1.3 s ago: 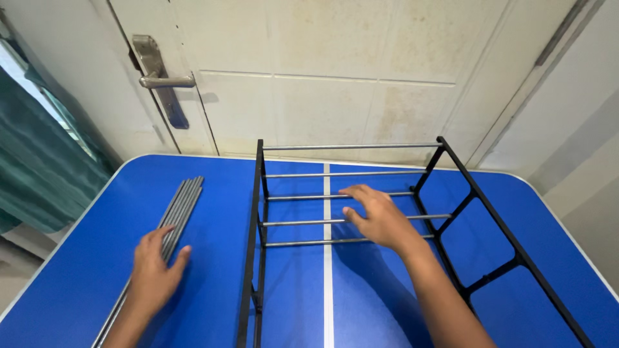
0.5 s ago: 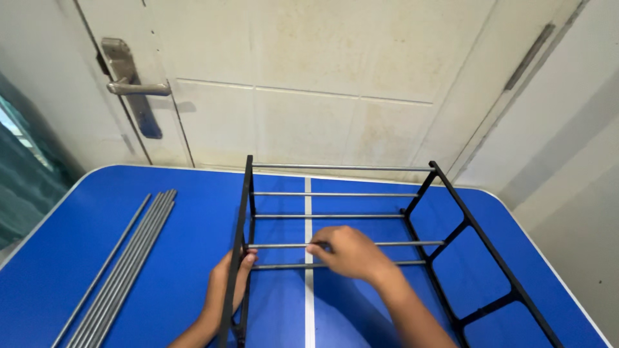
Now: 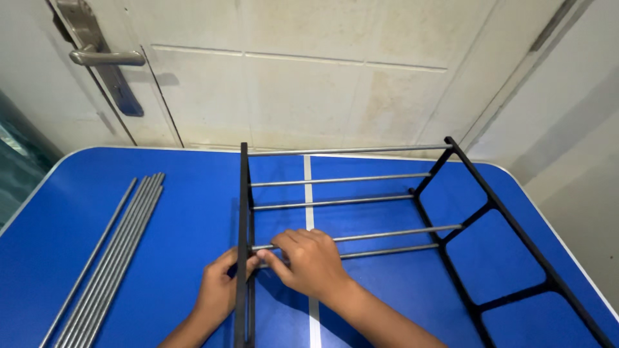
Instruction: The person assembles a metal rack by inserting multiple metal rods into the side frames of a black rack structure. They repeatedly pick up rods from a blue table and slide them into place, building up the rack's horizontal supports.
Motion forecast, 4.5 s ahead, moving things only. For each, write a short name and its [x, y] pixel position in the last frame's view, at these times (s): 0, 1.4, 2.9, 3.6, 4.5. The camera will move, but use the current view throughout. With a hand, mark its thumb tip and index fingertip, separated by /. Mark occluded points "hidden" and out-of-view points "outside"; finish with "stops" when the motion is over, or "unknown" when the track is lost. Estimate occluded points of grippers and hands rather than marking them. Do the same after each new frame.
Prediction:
black metal rack frame: [372, 256] [374, 254] [367, 255] [356, 252] [351, 254]
silver metal rod: [356, 238] [362, 236] [353, 245] [353, 245] [330, 250]
left hand: [256, 259]/[258, 253] [259, 261]/[260, 253] [251, 255]/[249, 243] [265, 286]/[265, 277] [341, 258]/[340, 248]
right hand: [262, 254]/[277, 249] [266, 255]/[286, 250] [436, 194]/[452, 171] [478, 202]/[468, 166] [464, 192]/[452, 164]

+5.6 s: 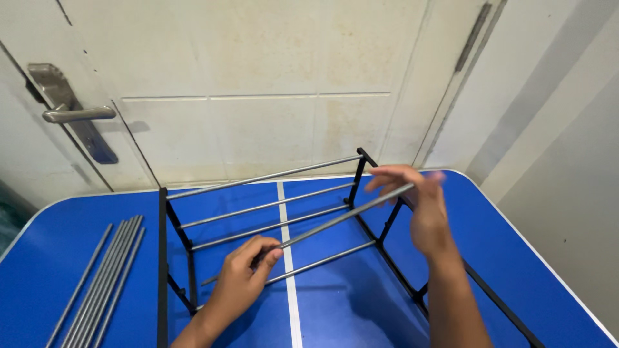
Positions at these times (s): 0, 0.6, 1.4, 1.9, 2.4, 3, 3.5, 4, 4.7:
silver metal rod: [309, 234] [335, 216] [347, 199] [259, 251] [259, 239] [271, 240] [289, 168] [289, 240] [267, 199]
left hand: [280, 253]/[277, 248] [268, 245]/[267, 233] [220, 223]/[196, 211] [268, 253]/[258, 241] [265, 251]/[263, 228] [279, 256]/[282, 227] [282, 267]/[281, 216] [238, 229]/[234, 216] [258, 274]/[265, 267]
right hand: [429, 178]/[375, 176] [323, 215]/[317, 216] [359, 193]/[341, 196] [257, 283]/[256, 266] [269, 273]/[251, 253] [280, 239]/[274, 213] [291, 239]/[289, 220] [288, 256]/[283, 258] [304, 221]/[309, 205]

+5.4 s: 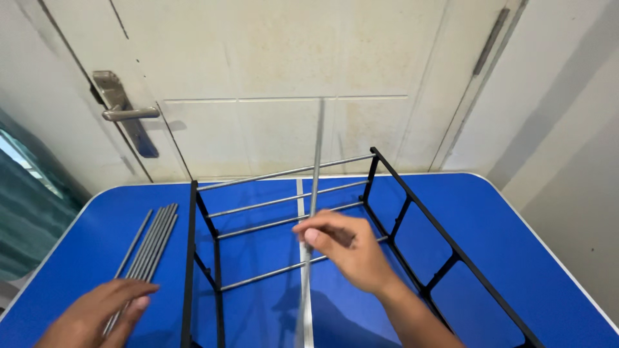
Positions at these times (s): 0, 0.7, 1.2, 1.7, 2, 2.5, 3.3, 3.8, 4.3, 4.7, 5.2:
black metal rack frame: [319, 263] [319, 263] [319, 263] [319, 263] [319, 263] [325, 254] [320, 250] [312, 246] [303, 250] [302, 253] [306, 255]
silver metal rod: [312, 222] [271, 268] [168, 214] [158, 276] [158, 283] [153, 287] hidden hidden hidden hidden hidden
silver metal rod: [306, 263] [306, 263] [306, 263] [306, 263] [300, 265] [308, 252] [310, 250] [309, 249] [311, 256] stops
left hand: [144, 305]/[145, 293] [271, 268]/[275, 252] [168, 223]/[166, 207] [162, 274]/[157, 267] [166, 278]/[158, 268] [159, 275]/[132, 259] [231, 268]/[227, 254] [231, 262]/[229, 255] stops
right hand: [308, 234]/[295, 230] [249, 339]/[244, 322] [264, 292]/[255, 274] [277, 277]/[274, 261] [284, 277]/[283, 270] [292, 259]/[294, 255] [294, 256]/[295, 253] [292, 256]/[293, 254] [293, 259]/[295, 258] [292, 259]/[296, 266] [288, 268]/[300, 261]

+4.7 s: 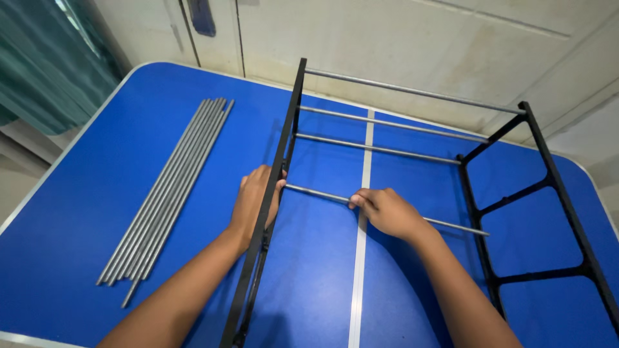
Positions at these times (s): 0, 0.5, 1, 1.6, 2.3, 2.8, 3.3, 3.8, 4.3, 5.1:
black metal rack frame: [399, 208] [401, 211] [398, 207] [405, 212] [414, 217] stops
silver metal rod: [386, 209] [385, 209] [387, 208] [405, 198] [492, 155] [474, 139] [433, 148] [406, 179] [429, 175] [352, 204]
left hand: [282, 179]/[284, 175] [283, 178]/[284, 175] [282, 178]/[281, 175] [279, 177]/[260, 163] [273, 178]/[261, 165] [257, 165]/[249, 160] [278, 153]/[284, 144] [348, 176]/[364, 163] [337, 156]/[355, 178] [369, 208]/[376, 183]
right hand: [353, 197]/[352, 204] [347, 206]/[360, 201] [348, 203]/[362, 200] [379, 187]/[377, 193] [506, 141]/[481, 135] [536, 137]/[526, 140] [514, 153]/[489, 150] [479, 192]/[453, 179] [501, 193]/[489, 177] [387, 240]/[382, 232]

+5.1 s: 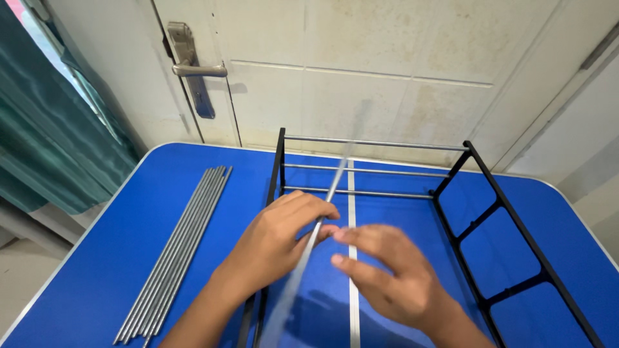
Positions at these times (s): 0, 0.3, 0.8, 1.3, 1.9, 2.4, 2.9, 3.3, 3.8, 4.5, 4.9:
black metal rack frame: [382, 244] [382, 244] [382, 244] [382, 244] [382, 244] [382, 244] [382, 244] [382, 244] [389, 250] [370, 234] [372, 235]
silver metal rod: [315, 232] [301, 232] [326, 195] [299, 195] [218, 218] [206, 237] [195, 242] hidden hidden hidden hidden
silver metal rod: [375, 143] [375, 143] [375, 143] [375, 143] [375, 143] [375, 143] [375, 143] [375, 143] [375, 143] [371, 160] [378, 162]
left hand: [333, 236]/[335, 215] [338, 239]/[352, 230] [328, 221]/[331, 200] [298, 204]/[306, 189] [225, 217]/[218, 212] [213, 234]/[205, 231] [211, 231]/[200, 220] [260, 183]/[258, 168] [287, 158]/[294, 156] [301, 178]/[300, 152] [310, 181]/[305, 149]
right hand: [351, 261]/[340, 251] [377, 222]/[373, 205] [389, 211]/[384, 194] [372, 233]/[368, 218] [400, 218]/[397, 221] [397, 223]/[393, 219] [413, 194]/[409, 188] [426, 186]/[438, 157] [448, 172]/[468, 153] [304, 158]/[308, 150] [307, 158]/[312, 155]

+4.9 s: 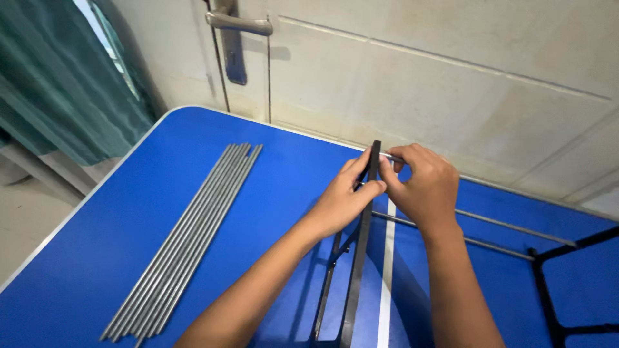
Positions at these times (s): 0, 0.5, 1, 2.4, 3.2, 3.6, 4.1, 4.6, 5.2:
black metal rack frame: [474, 280] [490, 294] [489, 291] [478, 309] [461, 297] [511, 323] stops
silver metal rod: [498, 187] [522, 199] [523, 193] [469, 186] [443, 166] [564, 178] [591, 222] [488, 226] [548, 235]
left hand: [381, 186]/[378, 145] [383, 189]/[381, 155] [382, 190]/[375, 151] [336, 159]/[327, 155] [296, 127]/[291, 153] [307, 122]/[311, 149] [297, 120]/[315, 144] [415, 204]/[409, 195] [406, 188]/[410, 155]
right hand: [382, 159]/[390, 156] [384, 162]/[396, 160] [391, 164]/[406, 153] [610, 233]/outside [599, 220]/[608, 200] outside outside [483, 222]/[472, 207] [454, 205]/[460, 196]

